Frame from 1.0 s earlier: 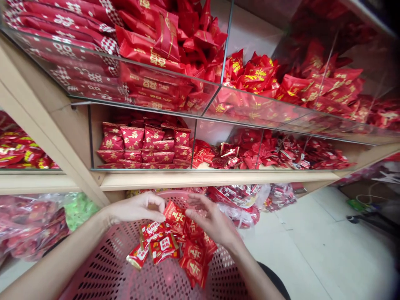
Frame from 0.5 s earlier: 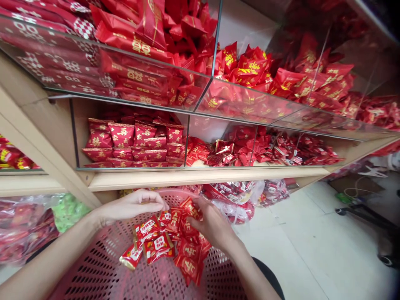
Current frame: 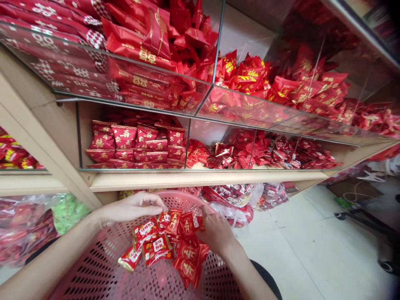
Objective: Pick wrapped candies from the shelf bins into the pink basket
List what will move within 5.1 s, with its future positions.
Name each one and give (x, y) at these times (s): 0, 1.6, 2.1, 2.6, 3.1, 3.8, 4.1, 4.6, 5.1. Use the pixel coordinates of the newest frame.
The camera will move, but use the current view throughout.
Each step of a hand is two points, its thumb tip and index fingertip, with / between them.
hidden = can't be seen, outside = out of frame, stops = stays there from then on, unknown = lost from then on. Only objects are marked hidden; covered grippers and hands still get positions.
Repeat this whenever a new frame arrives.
red candy packet with gold lettering: hidden hidden (216, 154) (203, 220) (198, 215) (190, 227) (188, 226) stops
left hand: (163, 211)/(167, 213) (161, 203)/(162, 207) (162, 204)/(162, 209) (162, 206)/(163, 209) (162, 206)/(162, 210) stops
right hand: (204, 230)/(201, 210) (200, 145)/(206, 141) (230, 151)/(232, 143) (214, 212)/(208, 202) (208, 206)/(204, 199) (190, 229)/(191, 213) (190, 239)/(190, 217) (194, 209)/(197, 193) (203, 144)/(202, 143)

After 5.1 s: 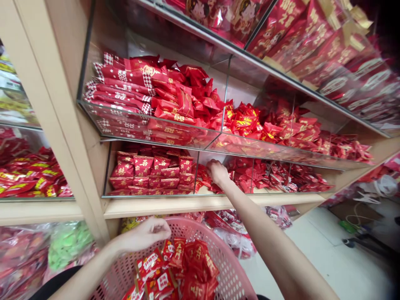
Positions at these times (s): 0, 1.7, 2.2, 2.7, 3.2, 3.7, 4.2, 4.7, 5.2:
red candy packet with gold lettering: hidden (181, 247) outside (201, 284) stops
red candy packet with gold lettering: hidden hidden hidden hidden hidden hidden hidden (224, 203) (219, 276)
left hand: (172, 234)/(170, 238) (174, 256)/(176, 250) (175, 252)/(178, 248) (174, 252)/(178, 248) (173, 251)/(176, 247) (174, 250)/(177, 247) (172, 251)/(175, 247) (175, 250)/(177, 248) (175, 250)/(178, 248)
right hand: (209, 169)/(207, 168) (193, 244)/(195, 247) outside (212, 290)/(219, 287) (217, 298)/(219, 299) (208, 176)/(212, 174) (212, 173)/(219, 168) (235, 204)/(235, 197) (229, 277)/(219, 264)

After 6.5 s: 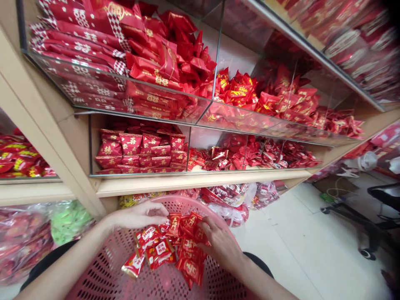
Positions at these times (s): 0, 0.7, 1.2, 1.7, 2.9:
red candy packet with gold lettering: hidden hidden (207, 154) (197, 197) (169, 221)
left hand: (167, 221)/(170, 220) (166, 220)/(169, 219) (166, 220)/(169, 219) (168, 217)/(169, 219) (167, 209)/(167, 215)
right hand: (201, 245)/(197, 229) (194, 158)/(202, 154) (209, 149)/(209, 151) (206, 199)/(196, 199) (171, 242)/(167, 238)

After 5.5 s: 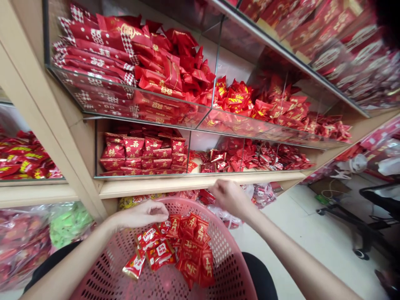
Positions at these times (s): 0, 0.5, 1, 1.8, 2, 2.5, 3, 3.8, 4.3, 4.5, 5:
red candy packet with gold lettering: hidden hidden (195, 159) (216, 220) (216, 255) (211, 258) (210, 255) stops
red candy packet with gold lettering: hidden hidden hidden hidden hidden hidden hidden hidden hidden (192, 159) (206, 153)
right hand: (211, 186)/(215, 196) (184, 174)/(190, 159) (190, 163)/(193, 158) (224, 211)/(221, 213) (219, 244)/(214, 249) (218, 244)/(210, 244) (211, 203)/(205, 201) (179, 148)/(181, 149) (186, 157)/(184, 156) (190, 163)/(185, 159) (204, 154)/(202, 152)

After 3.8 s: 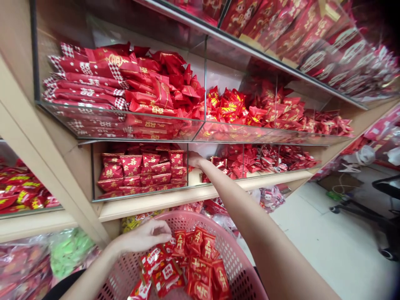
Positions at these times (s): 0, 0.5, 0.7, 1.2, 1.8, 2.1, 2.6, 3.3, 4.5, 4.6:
red candy packet with gold lettering: hidden hidden (194, 170) (210, 164) (185, 235) (187, 236) (191, 232) (193, 228) (221, 265) (220, 266)
left hand: (172, 238)/(172, 241) (173, 236)/(172, 240) (173, 236)/(172, 241) (172, 236)/(171, 240) (177, 238)/(180, 234) (180, 242)/(179, 237) (180, 236)/(176, 243) (181, 234)/(177, 242) (178, 235)/(181, 233) (178, 235)/(181, 233)
right hand: (180, 160)/(182, 160) (187, 169)/(185, 167) (191, 174)/(186, 171) (205, 165)/(203, 163) (184, 238)/(179, 238) (193, 227)/(190, 229) (198, 221)/(198, 228) (203, 216)/(202, 226) (229, 248)/(226, 255) (230, 249)/(225, 254)

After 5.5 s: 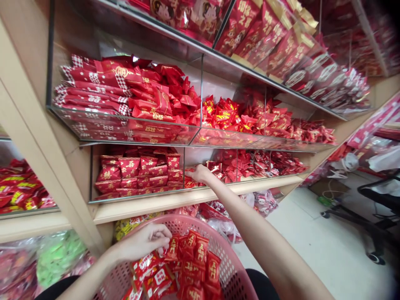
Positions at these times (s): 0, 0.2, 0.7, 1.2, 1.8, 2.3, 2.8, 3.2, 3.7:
red candy packet with gold lettering: hidden (188, 173) (194, 168) (181, 250) (174, 238) (175, 238) (185, 237) (216, 262) (212, 256)
left hand: (170, 241)/(172, 242) (171, 241)/(172, 243) (170, 241)/(171, 243) (173, 229)/(179, 233) (174, 249)/(174, 241) (173, 256)/(167, 263) (172, 266)/(174, 271) (173, 255)/(176, 253) (172, 254)/(175, 253)
right hand: (183, 174)/(192, 177) (181, 176)/(187, 179) (201, 168)/(204, 170) (196, 243)/(201, 243) (180, 239)/(182, 246) (185, 230)/(187, 237) (197, 229)/(199, 235) (217, 249)/(225, 255) (217, 231)/(217, 234)

